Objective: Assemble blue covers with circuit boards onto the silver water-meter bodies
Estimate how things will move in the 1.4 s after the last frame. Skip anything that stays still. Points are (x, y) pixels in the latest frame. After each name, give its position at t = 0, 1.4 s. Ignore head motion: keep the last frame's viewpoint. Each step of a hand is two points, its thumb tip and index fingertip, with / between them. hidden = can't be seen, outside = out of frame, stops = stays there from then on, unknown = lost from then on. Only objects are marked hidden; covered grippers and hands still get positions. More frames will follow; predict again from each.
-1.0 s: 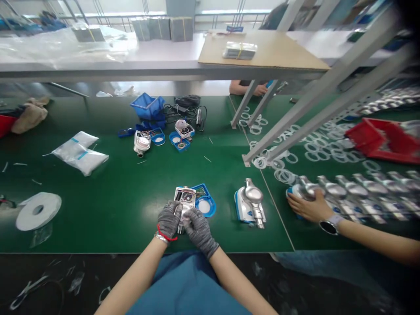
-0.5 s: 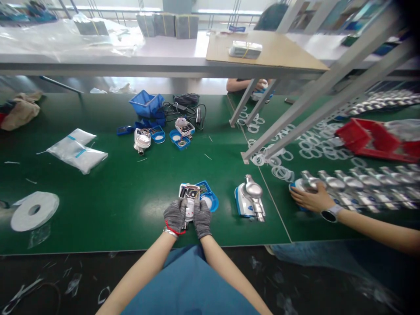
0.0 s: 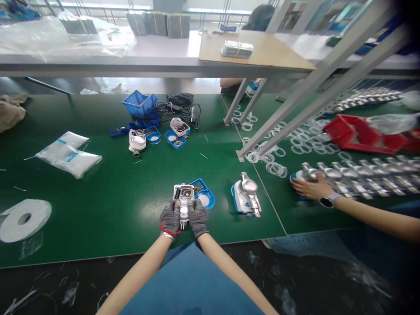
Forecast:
silver water-meter body: (184, 203) (187, 212)
left hand: (178, 201)/(179, 202) (185, 193)/(182, 189)
right hand: (191, 201)/(190, 205) (229, 194)/(217, 192)

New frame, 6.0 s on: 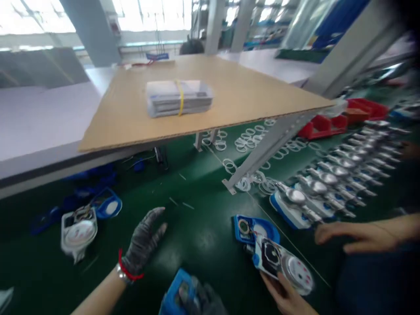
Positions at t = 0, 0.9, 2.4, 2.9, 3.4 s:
left hand: (166, 220)/(161, 208) outside outside outside outside

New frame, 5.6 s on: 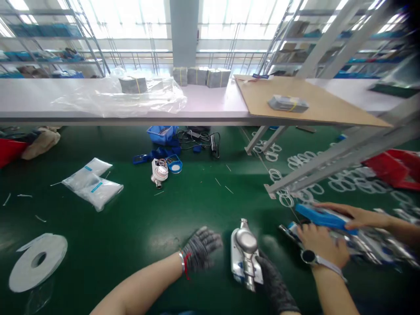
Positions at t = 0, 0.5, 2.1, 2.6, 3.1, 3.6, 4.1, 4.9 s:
silver water-meter body: (159, 171) (163, 170) (177, 249) (179, 249) (181, 248) (180, 248) (180, 247) (182, 257)
blue cover with circuit board: (175, 164) (175, 164) (175, 164) (175, 164) (175, 164) (175, 164) (175, 164) (199, 229)
left hand: (213, 258)/(219, 238) (161, 164)/(158, 170) (172, 247)/(171, 244) unknown

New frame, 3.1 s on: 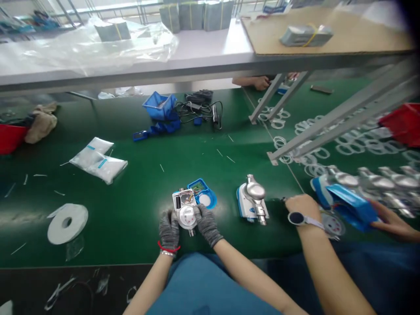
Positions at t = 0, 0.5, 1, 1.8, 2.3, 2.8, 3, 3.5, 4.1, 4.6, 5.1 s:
silver water-meter body: (186, 210) (185, 210) (184, 209) (186, 217) (188, 221) (182, 223) (181, 223) (181, 224) (182, 221) (183, 220) (182, 215)
blue cover with circuit board: (202, 194) (202, 194) (202, 194) (199, 198) (193, 202) (189, 204) (188, 205) (194, 201) (197, 197) (196, 194) (199, 200)
left hand: (176, 212)/(176, 210) (179, 215)/(181, 212) (177, 212)/(179, 212) (188, 198)/(184, 192) (185, 200)/(183, 194) (182, 200)/(181, 194) (181, 201)/(181, 195) (192, 206)/(191, 190) (194, 202)/(189, 187) (195, 199)/(188, 182) (199, 232)/(199, 220)
right hand: (194, 208)/(193, 211) (191, 208)/(191, 211) (192, 206)/(193, 207) (206, 197)/(199, 191) (197, 199)/(192, 188) (195, 203)/(189, 189) (195, 203)/(189, 191) (200, 196)/(193, 189) (206, 188)/(199, 192) (204, 186)/(199, 188) (206, 194)/(200, 190)

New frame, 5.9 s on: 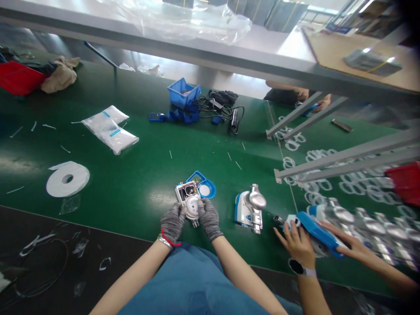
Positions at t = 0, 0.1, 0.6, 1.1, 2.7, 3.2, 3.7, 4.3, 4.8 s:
silver water-meter body: (190, 202) (189, 202) (186, 202) (186, 202) (185, 209) stops
blue cover with circuit board: (203, 186) (203, 186) (203, 186) (203, 186) (196, 195) (191, 197) stops
right hand: (199, 202)/(199, 203) (197, 203)/(196, 203) (277, 231)/(274, 227) unknown

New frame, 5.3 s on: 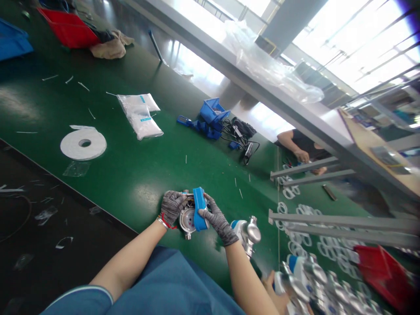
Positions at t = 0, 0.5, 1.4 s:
right hand: (201, 210)/(204, 194) (198, 211)/(203, 195) (185, 214)/(195, 198)

